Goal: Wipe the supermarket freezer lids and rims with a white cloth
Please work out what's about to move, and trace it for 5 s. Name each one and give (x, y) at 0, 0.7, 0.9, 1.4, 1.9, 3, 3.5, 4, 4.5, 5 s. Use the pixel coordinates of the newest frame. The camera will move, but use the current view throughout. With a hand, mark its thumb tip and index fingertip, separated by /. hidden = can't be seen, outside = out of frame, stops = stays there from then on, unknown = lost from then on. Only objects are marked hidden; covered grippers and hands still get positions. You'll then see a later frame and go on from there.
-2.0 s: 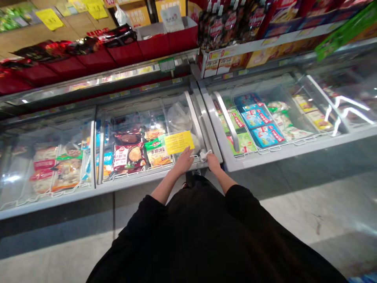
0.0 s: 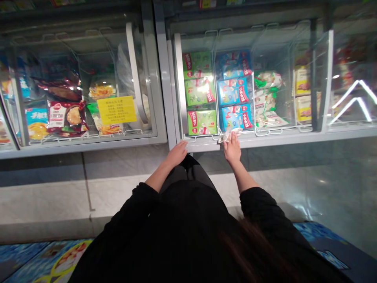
white cloth: (226, 138) (204, 132) (200, 129) (198, 109) (196, 64) (197, 95) (196, 53) (203, 115) (178, 134) (171, 111)
left hand: (186, 150)/(189, 142) (199, 145)/(207, 135) (202, 141)/(210, 130) (207, 117)/(210, 107) (205, 72)/(206, 62) (203, 98)/(204, 87) (204, 57)/(204, 45) (206, 120)/(210, 110) (182, 135)/(180, 123) (180, 111)/(178, 103)
right hand: (222, 141)/(227, 133) (216, 132)/(213, 126) (217, 112)/(216, 102) (216, 97)/(221, 85) (216, 97)/(220, 85) (217, 96)/(220, 84) (217, 96)/(220, 85) (217, 96)/(220, 85) (215, 97)/(219, 85) (192, 94)/(191, 82)

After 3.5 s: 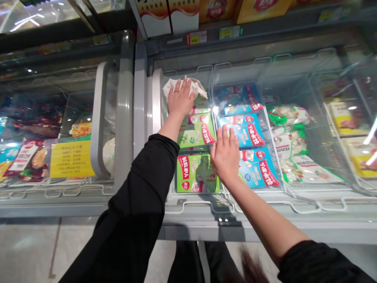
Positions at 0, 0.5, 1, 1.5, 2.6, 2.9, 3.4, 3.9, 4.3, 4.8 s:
white cloth: (183, 90) (194, 173) (146, 210) (142, 166) (143, 98) (147, 165) (150, 150) (150, 88) (151, 88) (151, 168)
left hand: (193, 94)/(193, 80) (198, 181)/(205, 166) (153, 210)/(151, 190) (153, 169)/(154, 154) (158, 101)/(152, 85) (164, 170)/(152, 151) (164, 155)/(157, 134) (162, 93)/(160, 70) (165, 95)/(162, 77) (165, 177)/(165, 155)
right hand: (214, 145)/(218, 128) (214, 145)/(218, 128) (211, 145)/(217, 128) (176, 140)/(176, 125) (175, 138)/(171, 122) (177, 140)/(171, 124) (187, 137)/(172, 129) (195, 123)/(191, 106) (195, 123)/(191, 106) (193, 125)/(185, 110)

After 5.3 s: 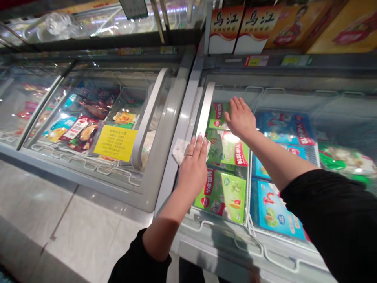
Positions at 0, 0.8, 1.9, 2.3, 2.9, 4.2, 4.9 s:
white cloth: (188, 150) (202, 91) (266, 123) (251, 140) (274, 121) (255, 157) (240, 186)
left hand: (200, 161)/(209, 139) (212, 96)/(218, 85) (295, 135)/(297, 118) (268, 149)/(270, 138) (295, 139)/(303, 125) (283, 181)/(292, 165) (262, 200)/(260, 179)
right hand: (223, 114)/(227, 100) (231, 111)/(230, 98) (348, 137)/(341, 123) (321, 139)/(317, 121) (312, 142)/(306, 124) (299, 134)/(293, 119) (301, 234)/(286, 205)

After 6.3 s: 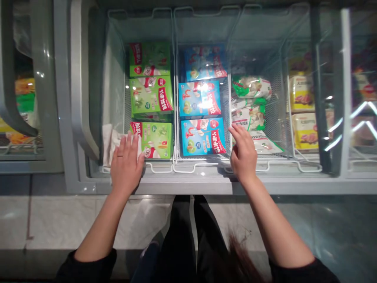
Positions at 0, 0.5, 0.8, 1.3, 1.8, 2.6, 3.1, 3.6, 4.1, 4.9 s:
white cloth: (117, 144) (182, 158) (155, 157) (237, 151) (175, 146) (218, 137) (117, 123) (156, 136) (158, 96) (258, 138)
left hand: (145, 152)/(139, 135) (201, 173)/(206, 155) (177, 167)/(180, 149) (256, 171)/(264, 155) (194, 150)/(189, 133) (241, 155)/(246, 138) (144, 123)/(137, 107) (174, 152)/(182, 137) (179, 105)/(182, 88) (254, 137)/(269, 108)
right hand: (235, 148)/(225, 127) (233, 145)/(227, 126) (233, 145)/(227, 126) (285, 154)/(285, 135) (271, 144)/(264, 128) (275, 141)/(268, 128) (228, 122)/(229, 104) (220, 120)/(222, 96) (224, 118)/(223, 97) (262, 148)/(261, 128)

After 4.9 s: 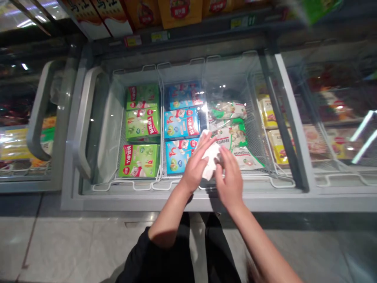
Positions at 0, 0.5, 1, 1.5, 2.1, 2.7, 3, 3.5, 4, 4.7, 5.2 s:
white cloth: (210, 156) (267, 169) (247, 166) (312, 175) (227, 132) (294, 127) (232, 106) (295, 83) (220, 73) (248, 70) (240, 76)
left hand: (206, 156)/(211, 132) (201, 166)/(205, 148) (209, 164)/(209, 147) (208, 163)/(207, 148) (201, 163)/(202, 145) (206, 107)/(211, 91) (198, 105)/(200, 88) (199, 105)/(203, 89) (202, 102)/(201, 90) (194, 100)/(192, 89) (188, 100)/(189, 93)
right hand: (217, 164)/(215, 147) (237, 179)/(236, 160) (221, 177)/(220, 157) (278, 174)/(285, 156) (204, 137)/(199, 123) (263, 127)/(269, 109) (212, 113)/(207, 99) (268, 84)/(275, 67) (202, 81)/(197, 71) (222, 69)/(224, 60) (222, 90)/(218, 77)

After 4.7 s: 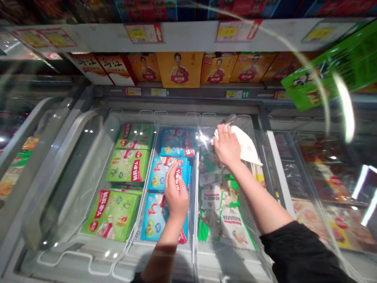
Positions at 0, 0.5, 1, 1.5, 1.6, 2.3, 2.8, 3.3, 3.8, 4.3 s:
white cloth: (240, 145) (231, 153) (225, 205) (261, 144) (259, 143) (273, 188) outside (297, 207) (326, 282) (324, 233)
left hand: (178, 177)/(179, 163) (171, 178)/(175, 166) (180, 175)/(185, 168) (183, 175)/(188, 169) (182, 175)/(188, 169) (184, 175)/(189, 171) (205, 186)/(213, 173) (239, 210)/(245, 191) (288, 193)/(291, 177) (284, 192)/(291, 177)
right hand: (214, 139)/(218, 127) (213, 161)/(210, 145) (207, 215)/(200, 195) (238, 142)/(239, 128) (236, 143)/(237, 129) (248, 193)/(246, 173) outside/(281, 266) (276, 216)/(271, 194) outside/(310, 263) (302, 243)/(303, 216)

